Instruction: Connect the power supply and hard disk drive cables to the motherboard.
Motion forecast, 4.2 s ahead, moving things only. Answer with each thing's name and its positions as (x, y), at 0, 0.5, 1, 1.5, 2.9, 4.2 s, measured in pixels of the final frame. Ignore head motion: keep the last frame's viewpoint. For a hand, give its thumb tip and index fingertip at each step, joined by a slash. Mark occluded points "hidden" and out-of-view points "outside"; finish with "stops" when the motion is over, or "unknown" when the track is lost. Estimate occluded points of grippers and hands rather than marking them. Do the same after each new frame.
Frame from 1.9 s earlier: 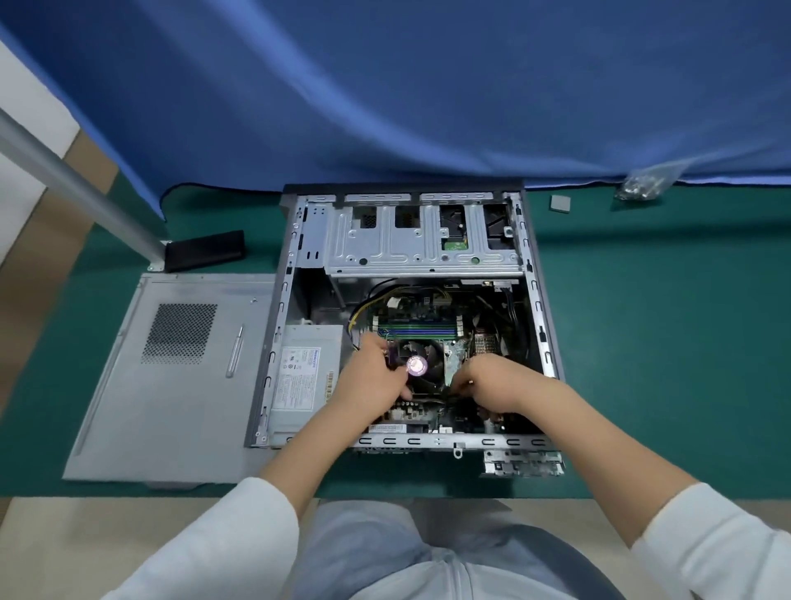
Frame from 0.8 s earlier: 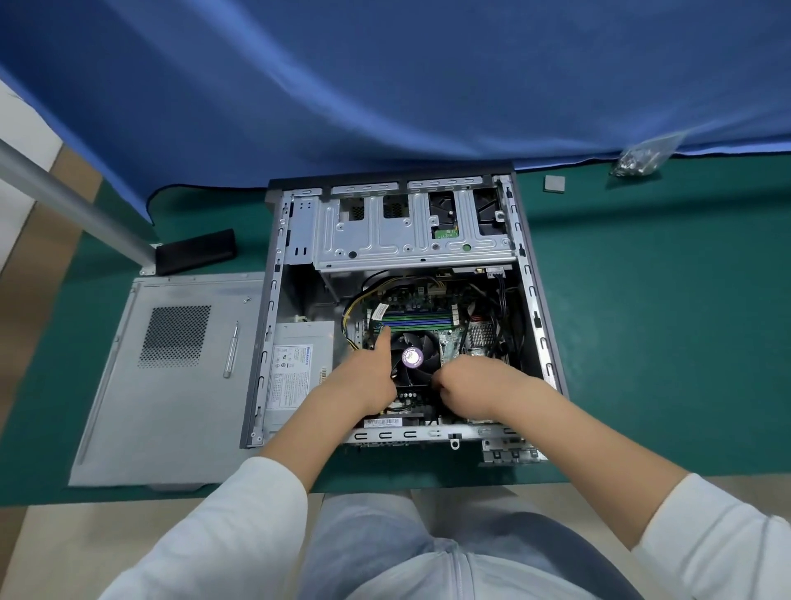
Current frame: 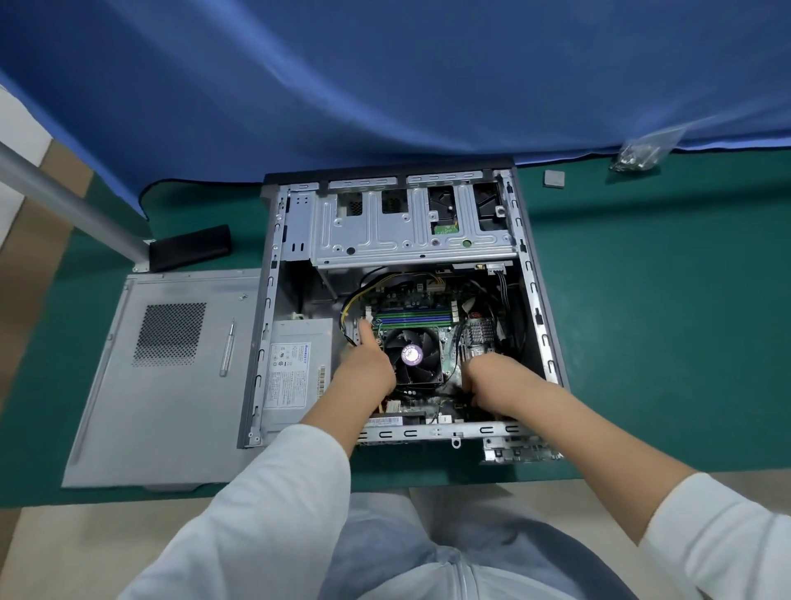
slim silver screwdriver: (227, 349) (227, 349) (227, 349) hidden (250, 295) (315, 303)
left hand: (363, 377)/(350, 312) (362, 355)/(367, 347) (376, 358)/(372, 343) (257, 306)/(269, 297) (218, 300)/(216, 291) (227, 287)/(221, 281)
right hand: (486, 387)/(473, 387) (482, 371)/(469, 369) (494, 370)/(485, 375) (318, 301)/(314, 306) (221, 278)/(221, 278) (279, 306)/(261, 302)

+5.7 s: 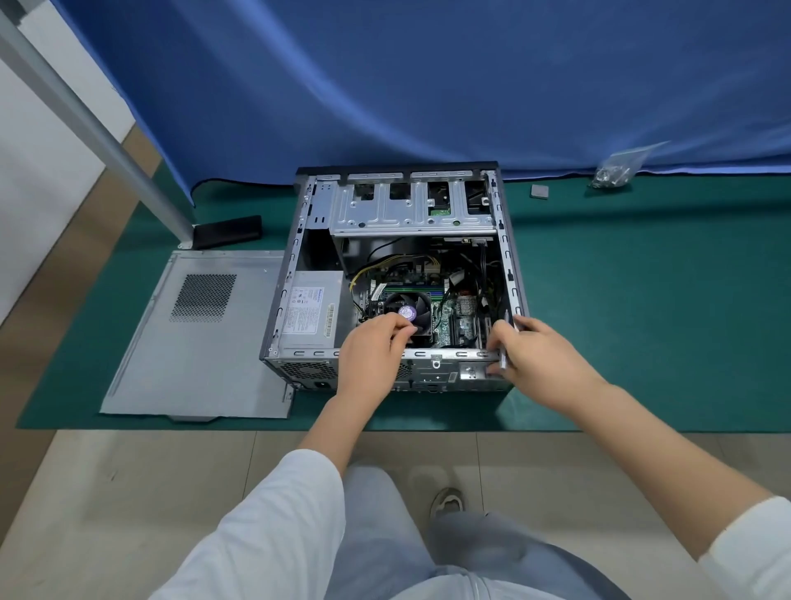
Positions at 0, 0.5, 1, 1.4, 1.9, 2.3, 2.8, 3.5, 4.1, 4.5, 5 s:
slim silver screwdriver: (504, 340) (500, 336) (477, 385) (482, 399) (490, 403) (505, 424) (504, 416) stops
small silver screw: hidden hidden (449, 360) (450, 374) (475, 381) (500, 381) (499, 374) (499, 374) hidden hidden hidden
left hand: (409, 322)/(409, 323) (432, 329)/(435, 326) (445, 365)/(448, 362) (447, 370)/(448, 369) (475, 376)/(474, 371) (503, 379)/(481, 375) (504, 371)/(472, 370) (505, 379)/(502, 379) (508, 376)/(511, 385) stops
right hand: (498, 359)/(493, 346) (461, 359)/(466, 329) (469, 396)/(453, 368) (471, 405)/(455, 382) (491, 405)/(478, 414) (496, 423)/(493, 421) (487, 411)/(497, 411) (494, 404)/(489, 405) (492, 407)/(489, 414) stops

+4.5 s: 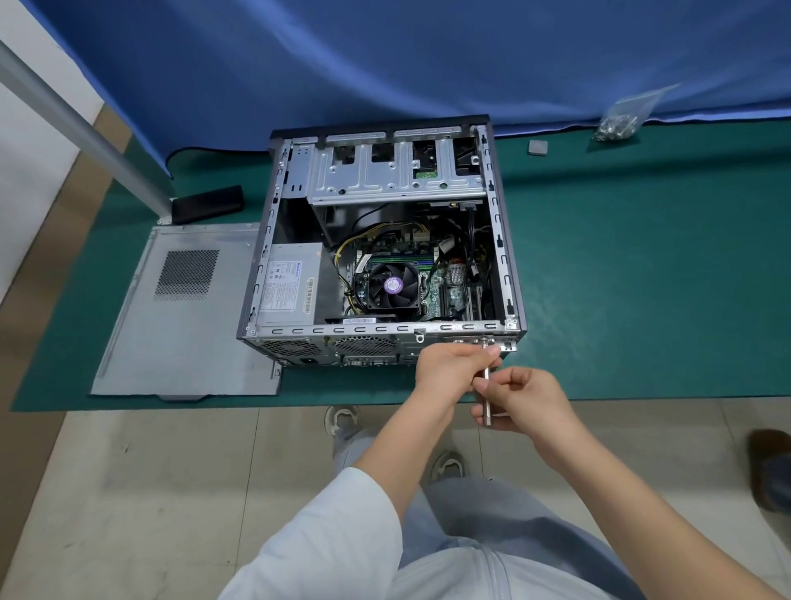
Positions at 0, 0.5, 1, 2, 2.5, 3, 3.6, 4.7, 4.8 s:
slim silver screwdriver: (487, 388) (489, 389) (493, 382) (489, 371) (489, 369) (488, 371) (440, 324) (269, 183) (267, 184)
left hand: (498, 348)/(497, 354) (497, 347)/(495, 356) (478, 330)/(468, 321) (471, 330)/(482, 310) (472, 331)/(484, 311) (471, 329)/(484, 312) (419, 297)/(427, 292) (245, 244)/(243, 242) (251, 244)/(249, 243)
right hand: (474, 383)/(479, 389) (477, 379)/(474, 387) (483, 368)/(482, 380) (479, 363)/(475, 377) (486, 358)/(477, 375) (486, 358)/(479, 366) (433, 323)/(420, 332) (253, 169)/(256, 175) (252, 170)/(255, 175)

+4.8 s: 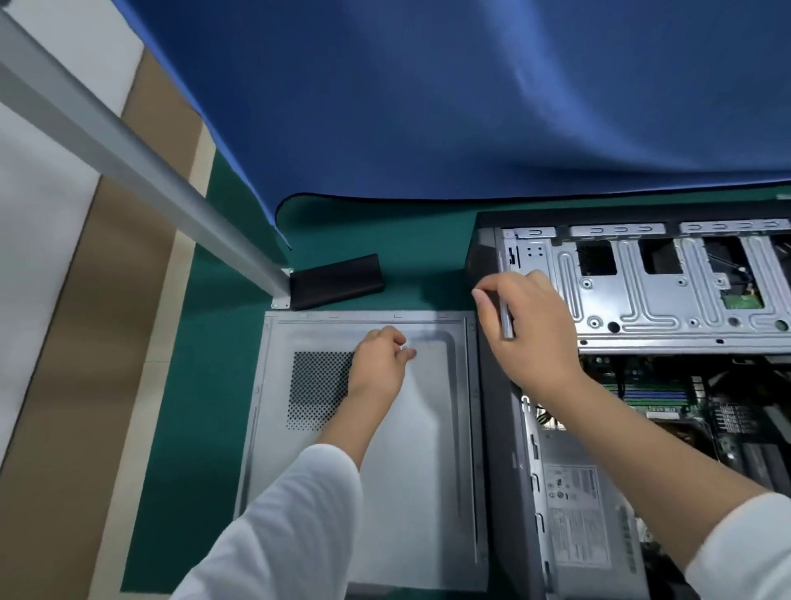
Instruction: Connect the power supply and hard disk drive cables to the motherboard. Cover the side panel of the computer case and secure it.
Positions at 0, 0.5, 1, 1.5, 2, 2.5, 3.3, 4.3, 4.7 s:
gray computer side panel: (366, 440) (366, 440) (366, 440) (368, 455) (368, 457) (352, 492) (239, 498) hidden outside
slim silver screwdriver: (504, 315) (505, 318) (504, 315) (471, 509) (481, 520) (484, 538) (499, 501) outside outside
small silver screw: (407, 348) (409, 293) stops
left hand: (409, 346)/(401, 340) (407, 287)/(402, 291) (363, 349)/(363, 335) (357, 578)/(349, 566) outside outside (325, 497)/(328, 451) unknown
right hand: (479, 292)/(476, 295) (477, 294)/(473, 294) (478, 291)/(470, 292) (447, 519)/(437, 505) (453, 523)/(451, 508) (443, 556)/(443, 545) (518, 503)/(452, 490) outside outside

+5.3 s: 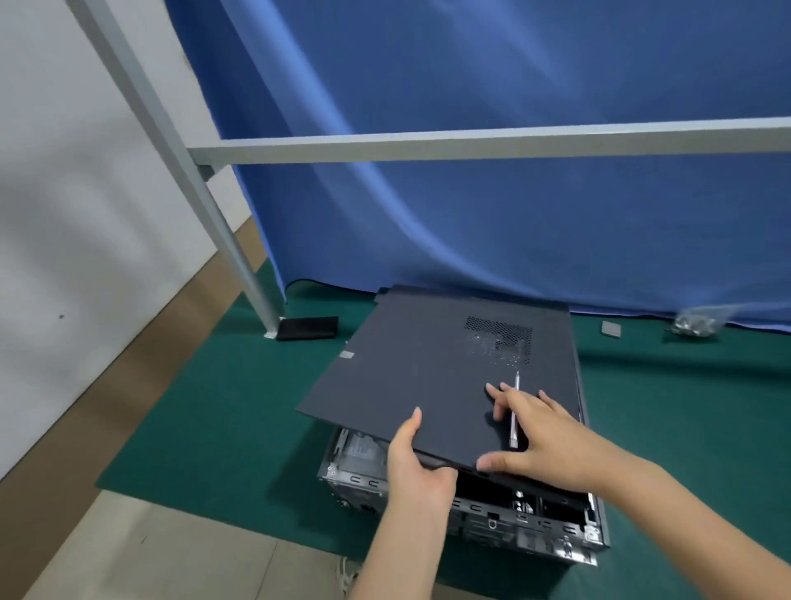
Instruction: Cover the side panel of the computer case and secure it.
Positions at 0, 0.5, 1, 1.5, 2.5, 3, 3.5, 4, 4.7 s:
gray computer side panel: (455, 377) (464, 387) (470, 411) (465, 408) (456, 407) (459, 407) stops
slim silver screwdriver: (514, 413) (503, 454) (525, 500) (523, 494) (517, 494) (519, 494) (527, 512) (523, 509) (522, 507)
left hand: (431, 404)/(439, 403) (432, 469)/(436, 476) (382, 510)/(423, 448) (357, 483)/(425, 450) (351, 495)/(412, 463) (355, 492)/(413, 460) (361, 503)/(424, 478) (359, 502)/(414, 470) (357, 501)/(410, 468)
right hand: (477, 466)/(499, 429) (519, 484)/(492, 465) (535, 533)/(520, 516) (537, 533)/(510, 457) (535, 525)/(506, 491) (540, 527)/(511, 501) (544, 542)/(514, 516) (530, 542)/(512, 520) (534, 543)/(508, 513)

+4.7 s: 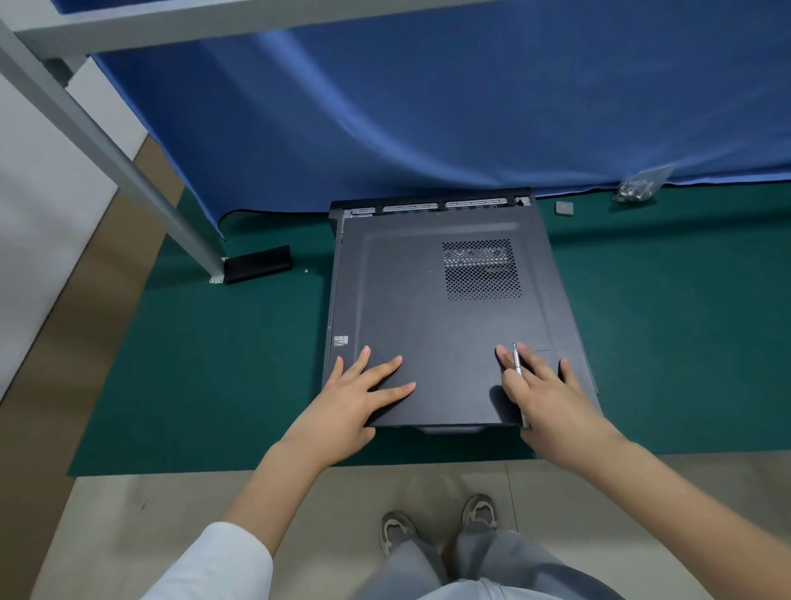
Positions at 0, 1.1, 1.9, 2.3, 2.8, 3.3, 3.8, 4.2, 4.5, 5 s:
gray computer side panel: (451, 312) (451, 306) (450, 314) (446, 312) (448, 311) (444, 304) stops
slim silver screwdriver: (520, 382) (526, 378) (562, 383) (561, 383) (563, 377) (557, 366) (555, 357) stops
left hand: (366, 416)/(411, 374) (375, 416)/(407, 361) (344, 422)/(395, 368) (336, 415)/(389, 363) (337, 423)/(329, 356) (337, 412)/(338, 348) (337, 401)/(339, 338) (339, 401)/(340, 338) (337, 401)/(345, 341) (345, 399)/(376, 337)
right hand: (535, 408)/(509, 390) (531, 402)/(516, 388) (564, 411)/(553, 392) (553, 417)/(554, 397) (555, 414)/(558, 393) (549, 402)/(550, 383) (545, 399)/(550, 377) (548, 402)/(556, 378) (549, 401)/(554, 376) (559, 386)/(544, 367)

